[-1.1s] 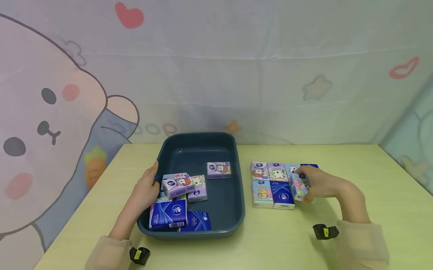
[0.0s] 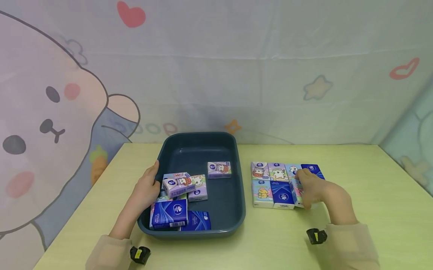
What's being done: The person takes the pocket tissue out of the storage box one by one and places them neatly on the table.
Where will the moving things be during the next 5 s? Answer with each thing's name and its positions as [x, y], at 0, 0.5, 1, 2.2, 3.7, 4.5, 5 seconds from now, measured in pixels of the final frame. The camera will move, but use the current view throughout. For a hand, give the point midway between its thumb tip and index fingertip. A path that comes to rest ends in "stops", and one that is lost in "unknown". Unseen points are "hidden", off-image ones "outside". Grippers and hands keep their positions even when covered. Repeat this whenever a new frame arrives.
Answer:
right hand: [294, 188] [293, 183] [291, 186] [277, 168] [205, 180] [196, 181] [196, 184]

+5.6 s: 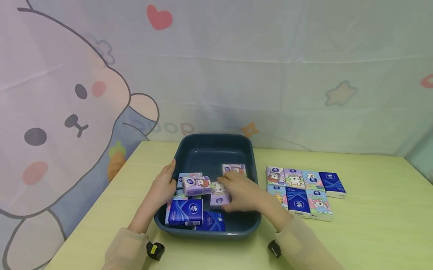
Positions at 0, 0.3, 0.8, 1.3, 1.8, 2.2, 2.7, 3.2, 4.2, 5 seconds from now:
lavender tissue pack with white animal: [219, 194] [226, 193] [237, 190] [253, 191] [275, 191] [296, 192] [325, 195] [342, 199] [342, 205] [341, 205]
lavender tissue pack with cartoon girl: [197, 185] [204, 189] [209, 190] stops
right hand: [218, 189] [223, 189] [234, 186] [249, 186] [269, 186] [290, 188] [316, 191] [331, 195] [330, 200] unknown

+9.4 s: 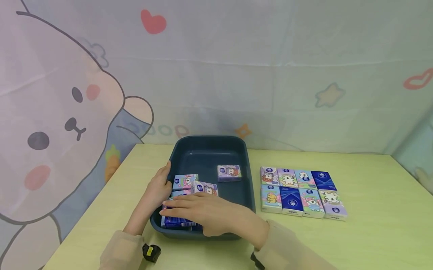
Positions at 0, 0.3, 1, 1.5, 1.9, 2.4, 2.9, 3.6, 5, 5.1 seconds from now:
dark blue tissue pack with large round logo: [179, 217] [180, 217] [188, 214] [198, 209] [209, 208] [223, 209] [244, 209] [275, 216] [277, 221] [277, 221]
right hand: [183, 212] [181, 212] [188, 208] [195, 203] [205, 202] [219, 204] [238, 205] [265, 209] [268, 216] [268, 217]

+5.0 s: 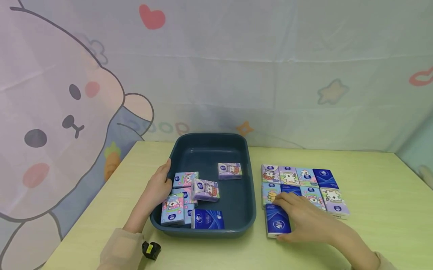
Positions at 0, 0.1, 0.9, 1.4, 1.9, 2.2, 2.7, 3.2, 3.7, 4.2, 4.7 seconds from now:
dark blue tissue pack with large round logo: [277, 221] [278, 221] [277, 223] [272, 234] stops
right hand: [269, 214] [269, 215] [268, 220] [267, 218] [264, 211] [260, 201] [247, 201] [230, 202] [218, 203] [204, 207] [204, 212]

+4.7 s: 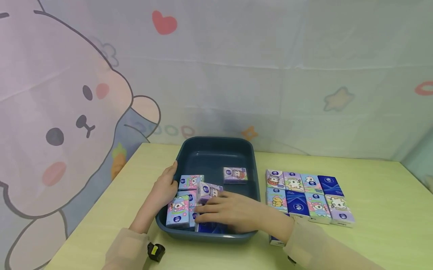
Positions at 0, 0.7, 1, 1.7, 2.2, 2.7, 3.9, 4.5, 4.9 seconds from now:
dark blue tissue pack with wave pattern: [212, 224] [220, 216] [229, 210] [246, 206] [265, 209] [284, 216] [306, 226] [304, 229] [304, 230]
right hand: [208, 215] [217, 208] [224, 204] [242, 201] [258, 204] [275, 210] [295, 221] [294, 223] [294, 225]

